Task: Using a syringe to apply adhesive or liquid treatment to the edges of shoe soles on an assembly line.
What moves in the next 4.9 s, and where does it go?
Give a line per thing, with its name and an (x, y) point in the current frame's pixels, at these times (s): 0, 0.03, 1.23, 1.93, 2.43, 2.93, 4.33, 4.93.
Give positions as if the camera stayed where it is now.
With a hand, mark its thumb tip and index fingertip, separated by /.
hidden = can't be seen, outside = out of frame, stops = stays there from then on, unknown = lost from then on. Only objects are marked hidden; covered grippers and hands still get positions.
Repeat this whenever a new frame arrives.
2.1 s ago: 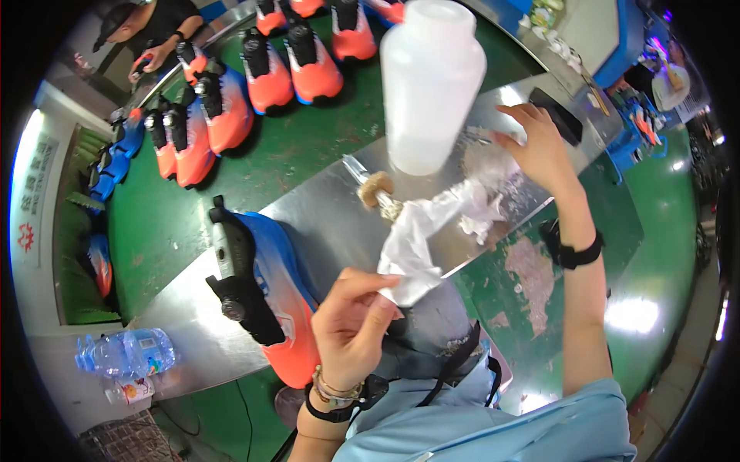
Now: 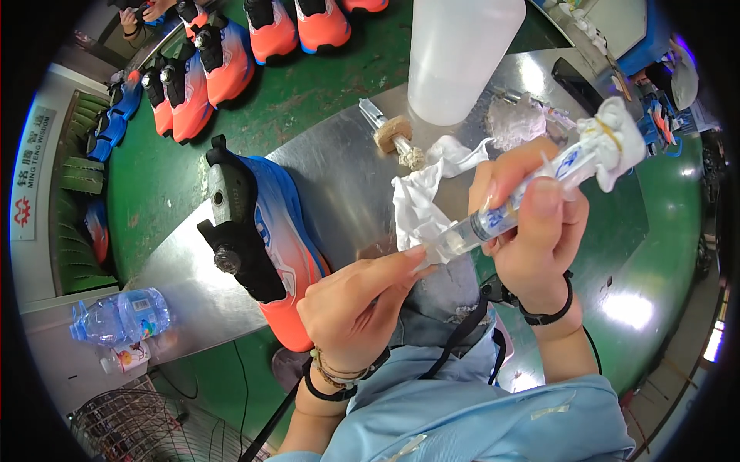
white cloth strip: (425, 191) (427, 189) (447, 183) (437, 177) (423, 186) (446, 180) (472, 193) (465, 238)
syringe with white-wrapped plunger: (520, 202) (522, 198) (555, 194) (497, 168) (480, 165) (482, 149) (539, 156) (493, 169)
small yellow needle tip: hidden hidden hidden hidden hidden (445, 248) (458, 259) (465, 267)
left hand: (410, 268)/(407, 248) (411, 268)/(410, 248) (427, 263)/(420, 237) (420, 258)/(404, 228) (413, 252)/(402, 232) (450, 258)/(431, 219) (459, 264)/(440, 229) (465, 272)/(442, 231)
right hand: (555, 189)/(497, 193) (551, 186)/(497, 192) (605, 162)/(554, 163) (486, 124)/(475, 144) (465, 127)/(460, 149) (486, 85)/(472, 142) (609, 136)/(560, 116) (516, 96)/(493, 150)

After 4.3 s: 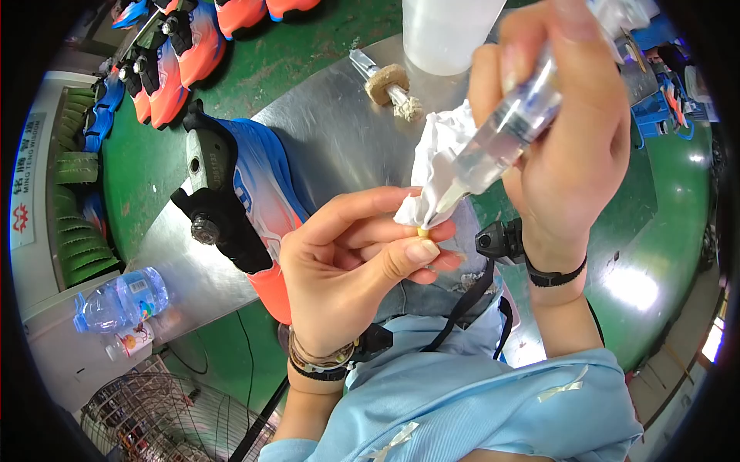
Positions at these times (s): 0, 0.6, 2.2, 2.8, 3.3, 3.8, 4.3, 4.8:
white cloth strip: (439, 150) (436, 206) (460, 187) (428, 229) (462, 184) (460, 186) (468, 173) (469, 203)
syringe with white-wrapped plunger: (532, 106) (476, 134) (559, 137) (554, 188) (572, 197) (585, 231) (598, 207) (620, 165)
small yellow needle tip: (423, 232) (437, 242) (408, 225) (438, 245) (420, 231) (465, 232) (457, 236) (449, 239)
left hand: (421, 239)/(402, 195) (435, 248)/(410, 197) (405, 224)/(303, 156) (447, 259)/(389, 160) (435, 246)/(374, 161) (459, 235)/(445, 174) (441, 244)/(464, 214) (459, 246)/(438, 232)
right hand: (620, 66)/(543, 35) (469, 11)/(451, 89) (523, 154)/(502, 122) (482, 220)/(475, 175) (514, 199)/(516, 165) (512, 208)/(528, 168) (538, 193)/(539, 157) (570, 162)/(550, 142)

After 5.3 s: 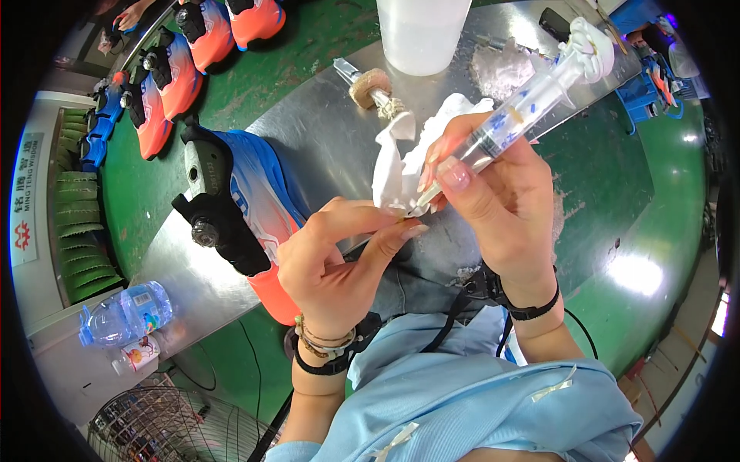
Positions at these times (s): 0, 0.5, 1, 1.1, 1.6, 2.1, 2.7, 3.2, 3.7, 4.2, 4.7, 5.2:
white cloth strip: (407, 162) (398, 158) (403, 172) (418, 180) (404, 164) (398, 164) (392, 164) (394, 164) (391, 158) (400, 145) (414, 119) (385, 144)
syringe with white-wrapped plunger: (523, 110) (460, 97) (470, 91) (503, 91) (542, 118) (487, 103) (484, 84) (492, 78) (459, 88) (500, 59) (522, 46) (492, 78)
small yellow needle tip: (401, 218) (413, 226) (409, 218) (411, 220) (411, 216) (416, 221) (418, 205) (418, 202) (419, 201) (424, 189) (438, 183) (435, 178)
left hand: (402, 229)/(374, 217) (417, 228)/(380, 193) (414, 230)/(392, 206) (416, 233)/(396, 210) (418, 233)/(395, 203) (419, 235)/(386, 197) (414, 225)/(391, 217) (414, 220)/(392, 207) (421, 213)/(382, 175) (406, 212)/(393, 205) (426, 208)/(405, 199) (419, 212)/(384, 189)
right hand: (450, 172)/(440, 150) (413, 198)/(411, 165) (426, 180)/(417, 136) (449, 165)/(436, 117) (469, 192)/(457, 130) (433, 201)/(432, 151) (438, 175)/(419, 129) (477, 140)/(435, 99) (432, 176)/(423, 132) (487, 129)/(431, 83) (492, 119)/(463, 69) (442, 183)/(429, 122)

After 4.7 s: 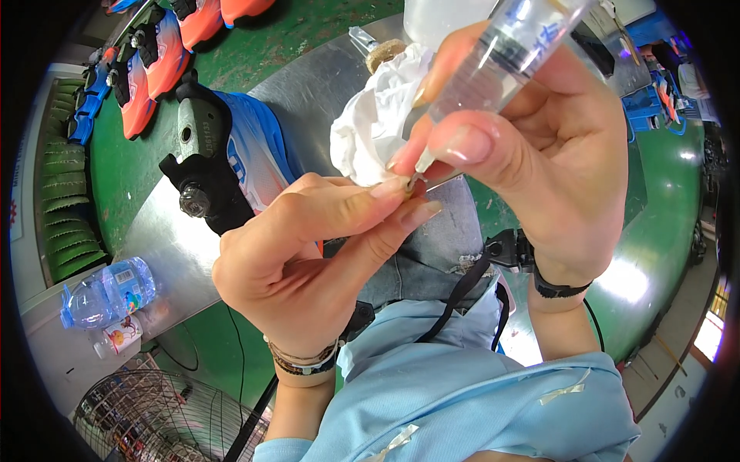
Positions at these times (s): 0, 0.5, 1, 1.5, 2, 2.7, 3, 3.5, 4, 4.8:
white cloth strip: (373, 119) (343, 145) (394, 143) (433, 139) (429, 157) (456, 131) (484, 127) (444, 167) (462, 166) (418, 128)
syringe with white-wrapped plunger: (526, 35) (483, 71) (461, 62) (511, 67) (482, 83) (632, 130) (641, 163) (626, 246) (609, 315) (619, 216)
small yellow needle tip: (410, 187) (408, 180) (405, 174) (436, 187) (448, 216) (458, 189) (465, 188) (440, 230) (445, 212) (452, 187)
left hand: (395, 212)/(369, 204) (388, 215)/(346, 193) (408, 182)/(361, 120) (411, 181)/(377, 149) (423, 201)/(363, 205) (436, 205)/(390, 175) (435, 202)/(415, 180) (375, 226)/(381, 219) (387, 206)/(390, 202) (421, 182)/(418, 202)
right hand: (471, 130)/(447, 58) (408, 195)/(400, 119) (398, 82)/(391, 104) (467, 133)/(434, 105) (457, 169)/(434, 144) (584, 195)/(513, 120) (582, 204)/(533, 118) (473, 263)/(527, 195) (474, 253)/(521, 258) (451, 207)/(512, 156)

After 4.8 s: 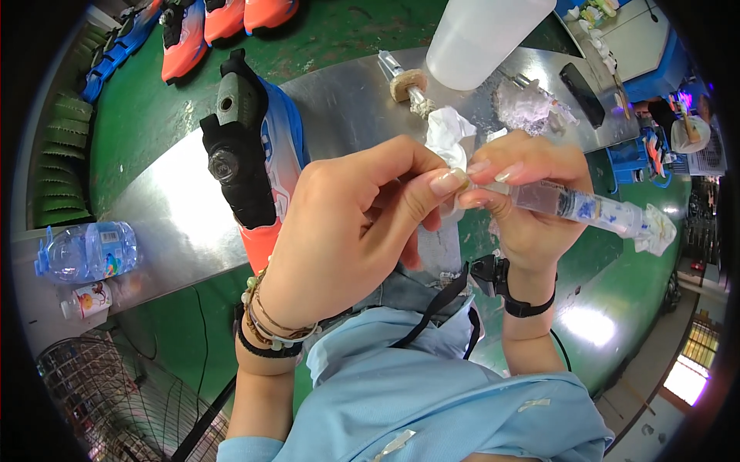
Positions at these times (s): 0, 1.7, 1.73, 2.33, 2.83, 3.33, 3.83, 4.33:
white cloth strip: (450, 139) (509, 159) (508, 154) (524, 144) (506, 156) (479, 151) (473, 154) (469, 150)
syringe with white-wrapped plunger: (584, 208) (603, 162) (601, 160) (586, 177) (503, 172) (494, 187) (497, 202) (511, 203)
small yellow needle tip: (466, 185) (469, 175) (473, 162) (467, 158) (462, 155) (443, 156) (448, 159) (438, 148)
syringe with tan collar: (407, 85) (407, 85) (407, 85) (403, 90) (459, 109) (433, 157) (432, 167) (426, 162)
left hand: (447, 176)/(437, 196) (459, 173)/(465, 169) (462, 165)/(468, 161) (411, 85)/(398, 84) (458, 143)/(453, 132) (432, 148)/(433, 139) (430, 145)/(423, 143) (419, 136)/(407, 128)
right hand: (463, 200)/(511, 164) (550, 165)/(572, 148) (549, 161)/(570, 145) (539, 153)/(557, 148) (441, 203)/(447, 182) (437, 211)/(432, 191) (436, 220)/(427, 201) (443, 210)/(442, 196)

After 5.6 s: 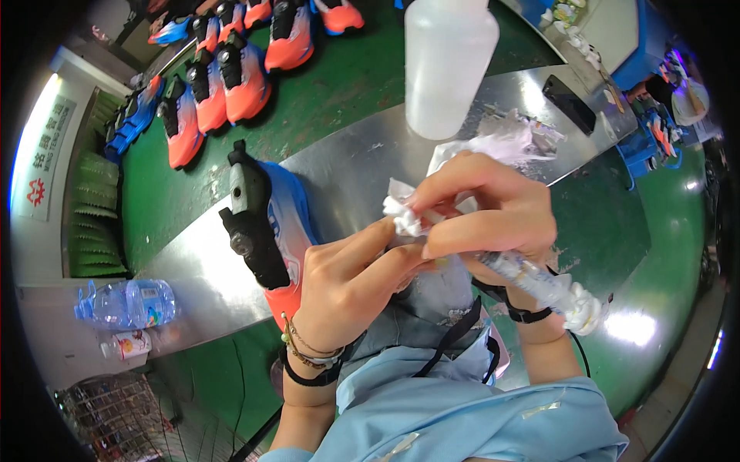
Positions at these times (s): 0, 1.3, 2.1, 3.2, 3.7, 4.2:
white cloth strip: (434, 179) (519, 113) (451, 164) stops
syringe with white-wrapped plunger: (534, 281) (591, 118) (471, 114) stops
small yellow needle tip: hidden (417, 283) (370, 258) (363, 270) (369, 277) (381, 273)
syringe with tan collar: (407, 243) (389, 280) (323, 284) (353, 291) (349, 294) (360, 287)
left hand: (413, 269)/(419, 249) (408, 271)/(408, 266) (361, 258)/(351, 250) (363, 310)/(379, 298) (369, 310)/(354, 284) (380, 299)/(359, 268)
right hand: (433, 240)/(428, 246) (538, 90)/(547, 85) (510, 120)/(511, 105) (378, 263)/(370, 256) (372, 281)/(373, 270) (385, 277)/(384, 266)

